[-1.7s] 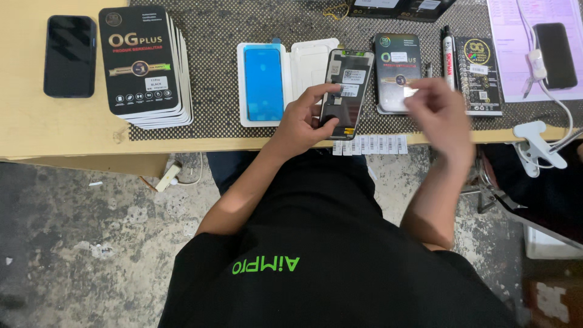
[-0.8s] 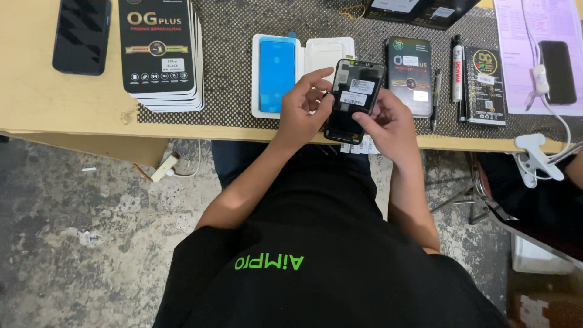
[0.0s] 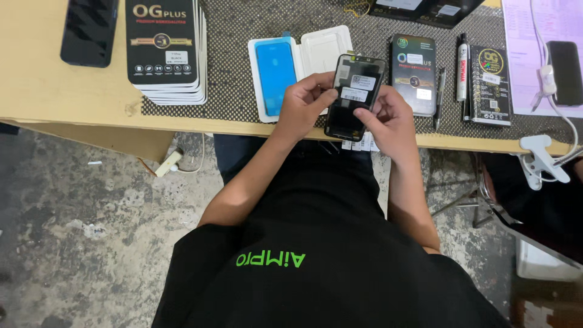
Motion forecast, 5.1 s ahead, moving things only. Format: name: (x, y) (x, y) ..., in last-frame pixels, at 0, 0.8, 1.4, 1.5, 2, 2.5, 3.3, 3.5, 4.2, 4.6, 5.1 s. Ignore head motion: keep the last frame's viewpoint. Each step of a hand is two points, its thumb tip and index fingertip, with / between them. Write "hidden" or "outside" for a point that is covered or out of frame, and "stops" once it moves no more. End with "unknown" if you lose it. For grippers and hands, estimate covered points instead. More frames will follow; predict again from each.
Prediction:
black OG Plus phone screen: (355, 97) (360, 97) (359, 99) (358, 98) (390, 104) (406, 107) stops
left hand: (339, 90)/(341, 73) (326, 85)/(336, 75) (327, 86)/(327, 90) (328, 87)/(327, 90) (365, 100)/(366, 103) (380, 114)/(384, 112) (377, 115)/(380, 109) (369, 114)/(371, 106) (366, 116)/(364, 119) (363, 114)/(363, 119) (366, 119)/(365, 121)
right hand: (361, 110)/(368, 96) (363, 109)/(369, 90) (362, 110)/(369, 91) (363, 110)/(370, 89) (388, 119)/(379, 105) (398, 119)/(386, 116) (398, 122)/(386, 117) (397, 125)/(385, 122) (401, 124)/(385, 128) (398, 122)/(382, 123) (398, 122)/(382, 123)

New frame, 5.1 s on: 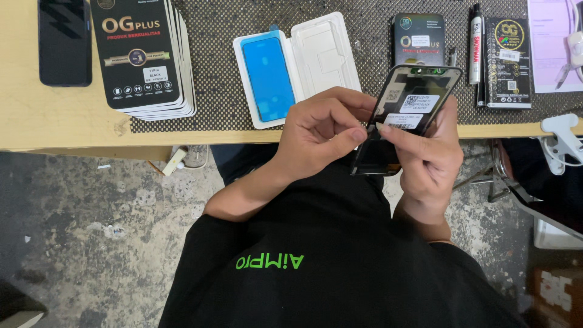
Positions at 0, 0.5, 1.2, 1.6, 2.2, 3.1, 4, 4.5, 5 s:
black OG Plus phone screen: (405, 118) (410, 121) (413, 122) (415, 121) (417, 123) (397, 123) (389, 123) (392, 122) (395, 94)
left hand: (363, 132)/(362, 132) (364, 138)/(366, 133) (370, 147)/(366, 126) (364, 138)/(364, 134) (366, 144)/(365, 134) (368, 124)/(351, 99) (363, 124)/(345, 104) (365, 127)/(347, 103) (362, 120)/(354, 68)
right hand: (400, 129)/(382, 131) (393, 129)/(377, 132) (393, 130)/(376, 130) (400, 130)/(380, 130) (397, 130)/(380, 131) (387, 141)/(433, 99) (381, 147)/(386, 123) (388, 141)/(381, 124) (395, 112)/(448, 70)

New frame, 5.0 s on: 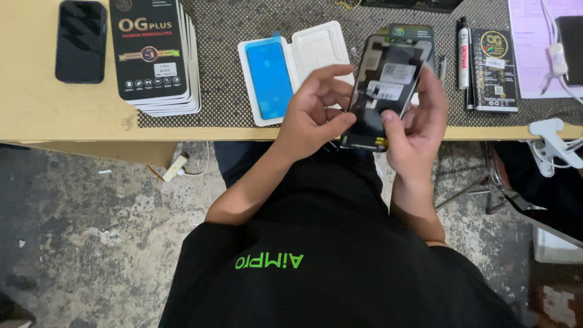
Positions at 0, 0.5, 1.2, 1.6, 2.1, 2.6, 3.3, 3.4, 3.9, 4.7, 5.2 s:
black OG Plus phone screen: (386, 93) (365, 70) (376, 84) (366, 70) (321, 56) (313, 73) stops
white hinged tray with blue film: (296, 74) (296, 74) (296, 74) (296, 74) (290, 75) (281, 74) stops
left hand: (357, 117)/(349, 69) (341, 102)/(346, 68) (346, 102)/(357, 96) (346, 101)/(350, 87) (314, 83)/(303, 55) (297, 90)/(301, 69) (297, 96)/(302, 77) (297, 94)/(302, 75) (298, 95)/(295, 69) (303, 90)/(301, 69) (298, 91)/(296, 71)
right hand: (387, 110)/(433, 70) (389, 85)/(405, 37) (385, 86)/(391, 81) (390, 74)/(388, 69) (339, 118)/(341, 84) (320, 133)/(330, 85) (321, 128)/(331, 81) (320, 129)/(330, 81) (319, 126)/(327, 82) stops

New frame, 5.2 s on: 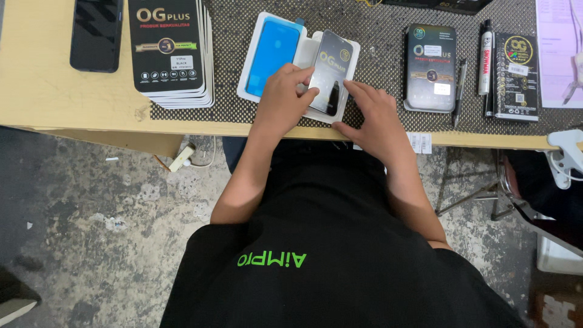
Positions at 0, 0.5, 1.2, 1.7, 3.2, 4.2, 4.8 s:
left hand: (315, 89)/(313, 67) (314, 89)/(310, 73) (323, 143)/(323, 101) (325, 138)/(331, 102) (313, 124)/(317, 102) (309, 108)/(310, 111) (309, 110)/(313, 114)

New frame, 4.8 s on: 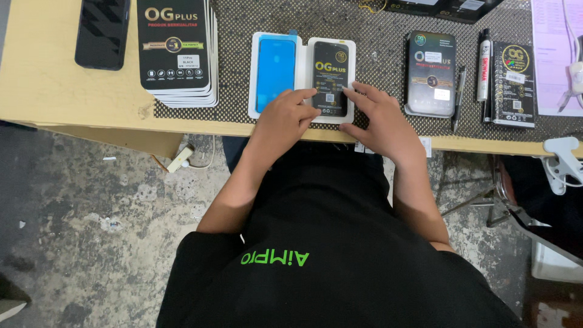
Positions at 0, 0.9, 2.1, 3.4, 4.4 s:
left hand: (313, 112)/(317, 116) (314, 113)/(318, 106) (315, 114)/(318, 102) (316, 116)/(321, 99) (316, 117)/(325, 97)
right hand: (342, 126)/(342, 90) (328, 36)/(307, 29) (340, 30)/(334, 40) (336, 43)/(329, 39) (345, 38)/(335, 30)

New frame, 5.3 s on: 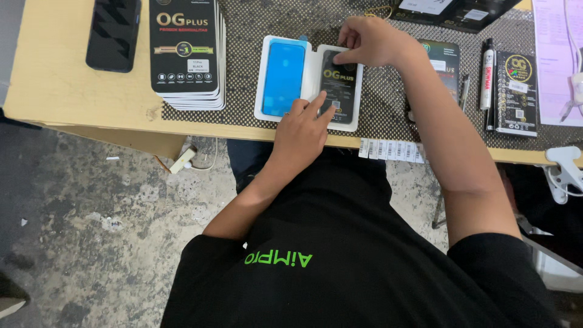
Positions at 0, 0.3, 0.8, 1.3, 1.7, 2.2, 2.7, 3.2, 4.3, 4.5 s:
left hand: (321, 123)/(333, 107) (322, 123)/(334, 108) (323, 122)/(332, 109) (324, 123)/(332, 109) (325, 121)/(331, 109) (326, 122)/(330, 113) (326, 121)/(330, 112) (297, 114)/(284, 91) (292, 123)/(269, 89) (293, 122)/(270, 88)
right hand: (337, 59)/(343, 45) (327, 51)/(344, 43) (345, 68)/(334, 61) (340, 68)/(330, 59) (342, 59)/(334, 50) (350, 54)/(340, 53) (343, 64)/(337, 59) (372, 103)/(369, 88) (351, 119)/(331, 114) (349, 120)/(328, 115)

